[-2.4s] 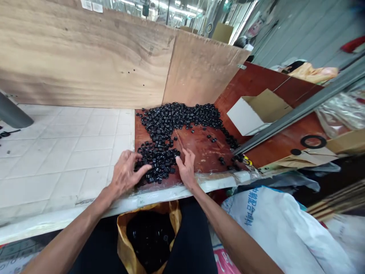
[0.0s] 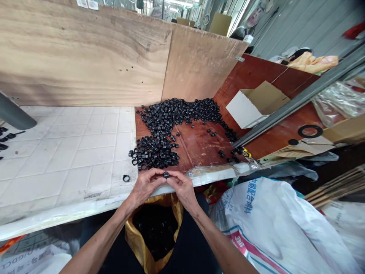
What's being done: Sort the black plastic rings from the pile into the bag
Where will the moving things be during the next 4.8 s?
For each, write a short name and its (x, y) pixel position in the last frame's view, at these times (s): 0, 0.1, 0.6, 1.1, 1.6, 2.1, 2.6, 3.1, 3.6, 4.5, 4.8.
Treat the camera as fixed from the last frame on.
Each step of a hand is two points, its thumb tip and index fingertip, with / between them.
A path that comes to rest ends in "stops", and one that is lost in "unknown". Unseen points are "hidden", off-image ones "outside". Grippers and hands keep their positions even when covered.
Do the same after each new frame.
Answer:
black plastic ring: (166, 175) (165, 181) (159, 204) hidden hidden hidden hidden hidden hidden hidden hidden
black plastic ring: hidden hidden hidden (176, 166) (161, 176) (158, 177) (157, 180) (156, 177) (157, 178) (156, 179) (157, 181)
left hand: (166, 179)/(167, 175) (165, 185)/(166, 181) (155, 202)/(159, 197) (153, 177)/(154, 174) (156, 180)/(154, 172) (157, 181)/(156, 175) (157, 183)/(157, 178) stops
right hand: (167, 180)/(166, 175) (167, 185)/(165, 181) (163, 204)/(163, 202) (175, 168)/(173, 165) (161, 180)/(159, 173) (160, 180)/(158, 175) (158, 176)/(159, 182) (158, 178)/(157, 176) (160, 180)/(157, 172) (159, 180)/(154, 179) (159, 177)/(158, 170)

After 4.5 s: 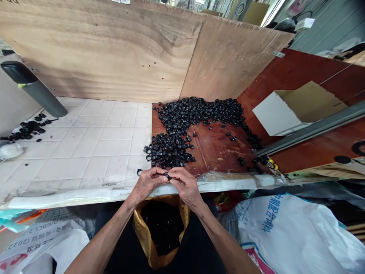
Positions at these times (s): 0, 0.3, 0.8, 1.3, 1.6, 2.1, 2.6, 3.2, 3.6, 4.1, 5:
black plastic ring: (167, 177) (169, 178) (170, 180) (172, 189) (172, 193) hidden hidden hidden hidden hidden hidden
black plastic ring: (169, 177) (170, 179) (171, 180) (174, 190) (173, 193) hidden hidden hidden hidden hidden hidden
black plastic ring: (139, 172) (139, 172) (139, 172) (139, 172) (139, 172) (139, 172) (139, 172) (164, 176) stops
black plastic ring: hidden hidden hidden hidden hidden hidden hidden (180, 173) (172, 176) (169, 178) (167, 176)
left hand: (168, 179)/(168, 175) (169, 181)/(169, 177) (170, 185)/(170, 182) (172, 194)/(172, 189) (171, 197)/(171, 193) (171, 224)/(181, 222) (150, 198)/(145, 192) (164, 178)/(169, 172) (167, 181)/(165, 174) stops
right hand: (172, 178)/(167, 177) (173, 175)/(171, 168) (174, 182)/(173, 184) (176, 192)/(174, 191) (174, 197)/(174, 195) (176, 212)/(178, 217) (183, 181)/(186, 181) (180, 175)/(178, 168) (173, 179)/(171, 173) (170, 180)/(169, 177) (170, 177)/(170, 184)

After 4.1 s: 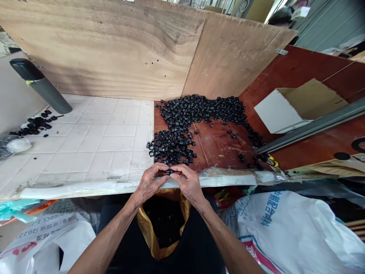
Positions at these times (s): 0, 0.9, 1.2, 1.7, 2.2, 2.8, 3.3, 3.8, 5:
black plastic ring: hidden hidden hidden hidden hidden hidden hidden (193, 161) (173, 167)
right hand: (172, 174)/(171, 171) (172, 171)/(172, 178) (172, 173)/(171, 174) (167, 164)/(169, 173) (170, 165)/(171, 178) (170, 175)/(170, 174) (171, 200)/(172, 202) (196, 166)/(195, 157) (172, 170)/(171, 166)

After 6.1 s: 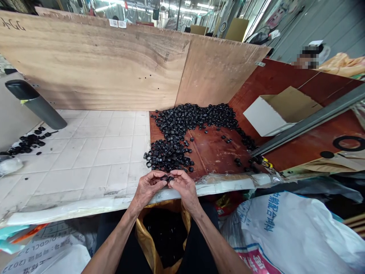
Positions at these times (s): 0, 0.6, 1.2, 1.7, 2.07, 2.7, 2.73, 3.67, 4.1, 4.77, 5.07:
black plastic ring: (165, 178) (164, 177) (165, 178) (165, 178) (166, 178) (169, 187) (168, 188) (171, 198) (173, 203) hidden hidden
black plastic ring: (171, 178) (169, 177) (168, 177) (167, 178) (168, 178) (170, 187) (169, 188) (173, 198) (174, 203) hidden hidden
left hand: (166, 182)/(164, 177) (166, 181)/(166, 174) (167, 182)/(167, 176) (166, 181)/(167, 176) (166, 180)/(166, 175) (168, 191)/(170, 187) (168, 192)/(170, 188) (173, 231)/(181, 234) (173, 207)/(173, 203) (184, 173)/(185, 169) (181, 174)/(184, 169)
right hand: (171, 181)/(173, 175) (170, 179)/(171, 174) (169, 177)/(168, 181) (169, 179)/(169, 185) (168, 181)/(170, 187) (173, 189)/(170, 188) (173, 190)/(171, 190) unknown

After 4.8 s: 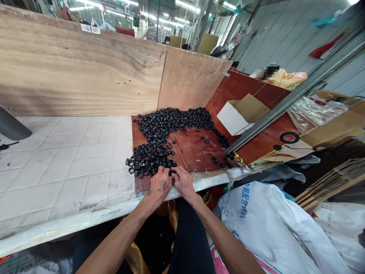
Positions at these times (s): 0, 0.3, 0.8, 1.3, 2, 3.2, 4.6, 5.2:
black plastic ring: hidden (166, 174) (154, 175) (159, 178) (160, 180) (157, 200) hidden hidden
black plastic ring: (172, 172) (170, 174) (166, 175) (162, 177) (163, 179) (159, 198) hidden hidden
black plastic ring: hidden hidden hidden hidden hidden hidden (156, 178) (148, 181)
left hand: (168, 176)/(169, 172) (165, 178)/(167, 172) (154, 179)/(153, 171) (160, 182)/(158, 176) (161, 184)/(160, 179) (156, 205)/(157, 200) (143, 183)/(143, 176) (144, 185)/(148, 178)
right hand: (174, 173)/(169, 169) (170, 176)/(167, 175) (166, 177)/(166, 173) (164, 179)/(161, 176) (163, 180)/(163, 180) (158, 201)/(159, 202) (154, 180)/(151, 176) (151, 184)/(148, 179)

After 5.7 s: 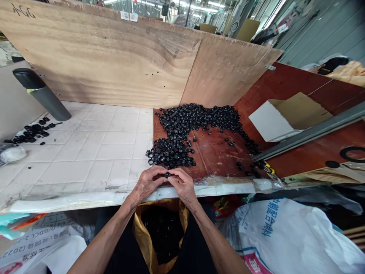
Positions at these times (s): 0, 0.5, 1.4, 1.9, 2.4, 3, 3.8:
black plastic ring: (165, 175) (166, 176) (166, 174) (165, 173) (166, 183) (168, 199) hidden
black plastic ring: (169, 174) (168, 176) (168, 174) (167, 173) (168, 183) (170, 199) hidden
left hand: (167, 178)/(168, 173) (166, 179)/(168, 174) (166, 178)/(168, 173) (164, 176)/(166, 171) (166, 187)/(168, 183) (167, 203)/(172, 199) (167, 205)/(171, 198)
right hand: (169, 177)/(168, 174) (169, 172)/(168, 179) (169, 176)/(167, 175) (168, 177)/(168, 182) (170, 188)/(169, 183) (172, 194)/(172, 200) (174, 195)/(174, 200)

